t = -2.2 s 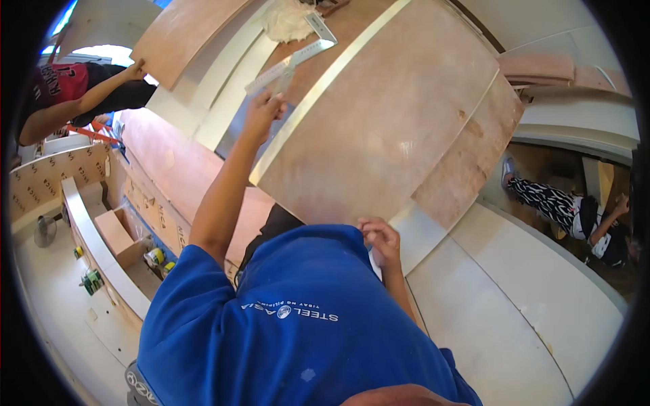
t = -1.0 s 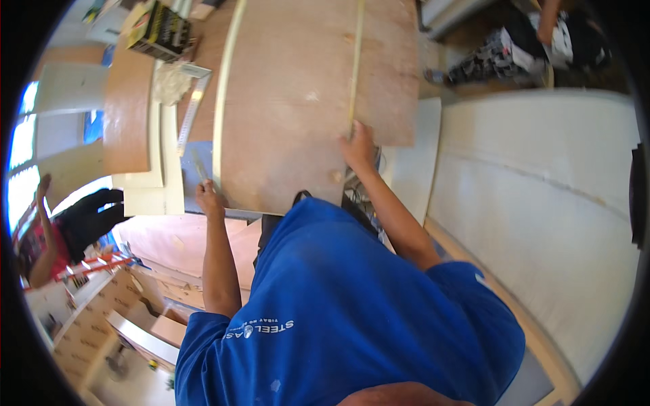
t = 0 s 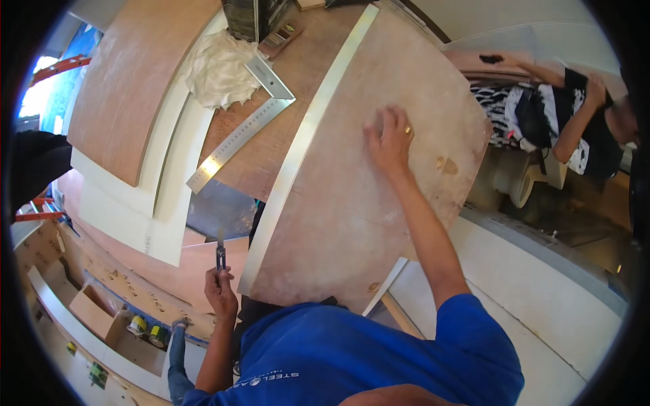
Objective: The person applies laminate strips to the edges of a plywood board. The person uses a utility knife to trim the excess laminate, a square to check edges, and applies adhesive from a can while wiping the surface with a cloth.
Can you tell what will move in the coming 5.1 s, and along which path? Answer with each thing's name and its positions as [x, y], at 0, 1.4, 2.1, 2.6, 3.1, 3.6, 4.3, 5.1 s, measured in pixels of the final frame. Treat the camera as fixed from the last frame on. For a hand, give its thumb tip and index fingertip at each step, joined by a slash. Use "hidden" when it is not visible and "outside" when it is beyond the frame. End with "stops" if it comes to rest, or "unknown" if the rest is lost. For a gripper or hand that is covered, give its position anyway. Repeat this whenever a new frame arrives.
metal utility knife: [220, 260] [331, 82] [327, 91] [372, 108] [430, 179] [427, 181] [384, 170] [381, 174]
left hand: [224, 269]/[227, 271] [333, 75]/[335, 82] [332, 90]/[337, 82] [361, 137]/[370, 123] [410, 209]/[423, 190] [404, 206]/[414, 191] [381, 185]/[377, 196] [380, 196]/[373, 196]
right hand: [367, 126]/[385, 103] [360, 75]/[374, 57] [363, 73]/[376, 58] [378, 125]/[385, 116] [436, 187]/[430, 191] [434, 194]/[438, 200] [387, 172]/[397, 177] [389, 175]/[392, 188]

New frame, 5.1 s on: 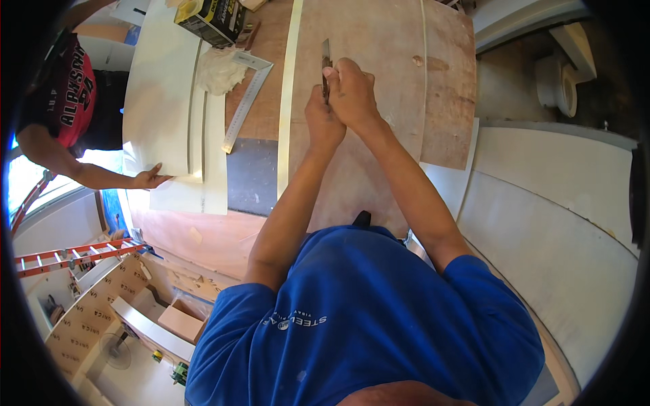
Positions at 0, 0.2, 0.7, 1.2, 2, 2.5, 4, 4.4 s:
metal utility knife: [326, 74] [330, 79] [330, 79] [332, 79] [331, 90] [326, 96] [318, 103] [321, 103]
left hand: [339, 92]/[336, 95] [339, 98]/[338, 100] [338, 97]/[337, 90] [337, 96]/[330, 76] [335, 106]/[331, 87] [331, 110]/[328, 91] [324, 113]/[319, 97] [324, 115]/[322, 104]
right hand: [328, 70]/[339, 80] [333, 79]/[338, 77] [330, 80]/[338, 77] [335, 79]/[339, 73] [335, 93]/[331, 87] [329, 95]/[333, 90] [328, 109]/[320, 103] [325, 104]/[329, 103]

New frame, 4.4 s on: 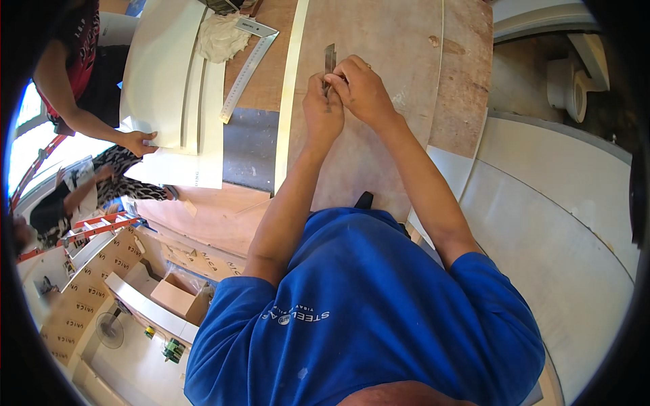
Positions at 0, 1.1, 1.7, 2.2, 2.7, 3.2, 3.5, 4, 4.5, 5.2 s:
metal utility knife: [329, 73] [329, 69] [329, 71] [334, 68] [330, 69] [332, 73] [335, 74] [295, 21] outside outside
left hand: [332, 87]/[330, 75] [334, 84]/[331, 66] [330, 85]/[331, 73] [334, 84]/[338, 71] [331, 85]/[333, 72] [331, 88]/[333, 75] [334, 90]/[333, 79] [299, 41]/[296, 30] outside outside
right hand: [334, 75]/[338, 74] [331, 65]/[342, 77] [331, 70]/[340, 74] [338, 68]/[345, 73] [333, 67]/[341, 75] [334, 71]/[342, 82] [337, 71]/[335, 85] [338, 28]/[343, 17] [322, 30]/[332, 12] unknown

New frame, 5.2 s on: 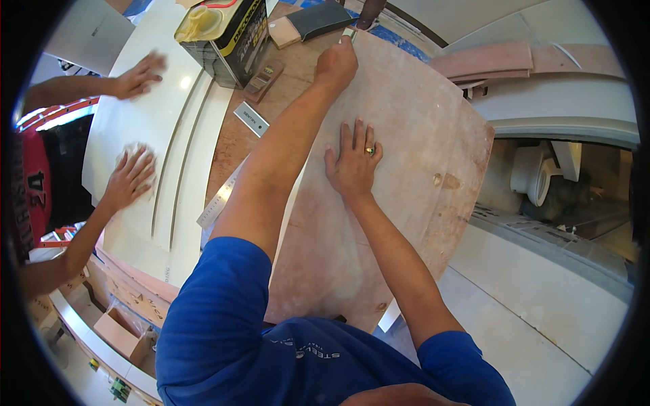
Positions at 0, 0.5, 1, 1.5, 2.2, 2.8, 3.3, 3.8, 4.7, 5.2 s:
metal utility knife: [350, 37] [354, 38] [353, 36] [355, 36] [352, 42] [346, 58] [339, 73] [327, 100] [307, 154] [291, 199]
left hand: [346, 49]/[343, 47] [352, 53]/[347, 42] [355, 50]/[351, 44] [353, 56]/[353, 44] [348, 59]/[348, 44] [342, 76]/[340, 58] [334, 98]/[332, 75] [324, 130]/[322, 100] [294, 185]/[299, 154] [278, 233]/[284, 201]

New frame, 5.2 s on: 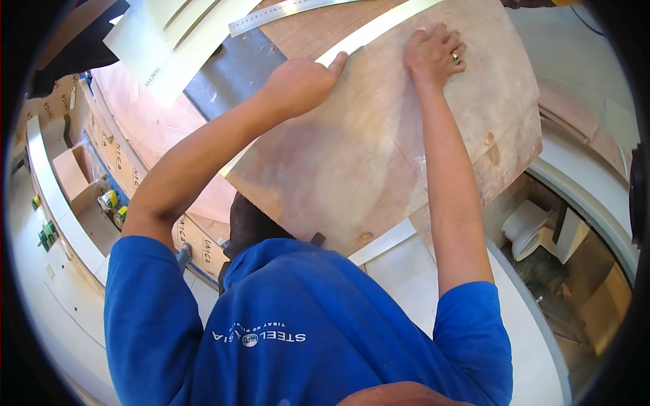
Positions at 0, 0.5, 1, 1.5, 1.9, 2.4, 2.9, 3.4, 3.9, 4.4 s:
metal utility knife: [350, 54] [308, 87] [310, 89] [312, 91] [312, 91] [310, 93] [313, 91] [314, 95] [310, 95] [343, 62]
plywood board with white laminate edge: [396, 120] [396, 120] [396, 120] [396, 120] [396, 120] [396, 120] [396, 120] [396, 120] [396, 120] [419, 98]
left hand: [312, 81]/[339, 55] [274, 121]/[299, 89] [278, 125]/[301, 93] [281, 129]/[303, 96] [278, 131]/[302, 97] [278, 130]/[300, 96] [281, 132]/[302, 97] [285, 132]/[303, 100] [282, 128]/[299, 95] [312, 90]/[330, 63]
right hand: [421, 30]/[443, 25] [423, 29]/[444, 25] [426, 30]/[448, 26] [430, 32]/[453, 29] [426, 35]/[449, 30] [424, 34]/[446, 29] [429, 34]/[451, 30] [429, 39]/[450, 34] [425, 37]/[448, 32] [448, 25]/[467, 22]

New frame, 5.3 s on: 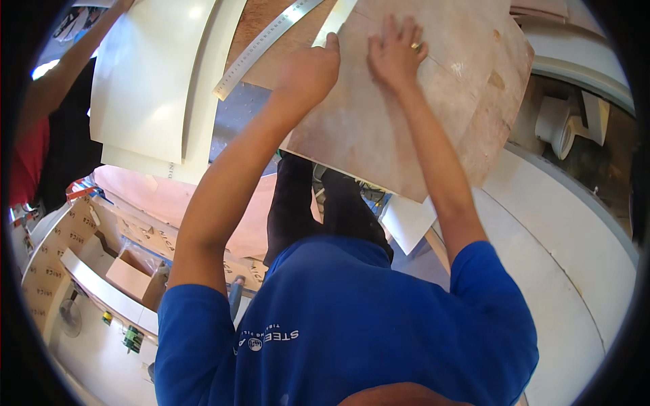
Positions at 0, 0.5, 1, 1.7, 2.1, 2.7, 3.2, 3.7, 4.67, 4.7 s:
metal utility knife: [336, 33] [352, 13] hidden hidden [350, 7] [299, 82] [264, 131] [277, 141] outside outside
plywood board with white laminate edge: [396, 86] [412, 69] [400, 71] [424, 52] [416, 58] [404, 56] [417, 46] [422, 46] [437, 28] [437, 25]
left hand: [324, 60]/[328, 37] [340, 33]/[337, 24] [346, 14]/[342, 11] [359, 2]/outside [337, 27]/[336, 16] [279, 118]/[290, 86] [252, 166]/[252, 138] [268, 156]/[270, 153] outside outside
right hand: [377, 27]/[396, 8] [381, 12]/outside outside outside outside outside outside outside [385, 5]/outside [384, 5]/outside

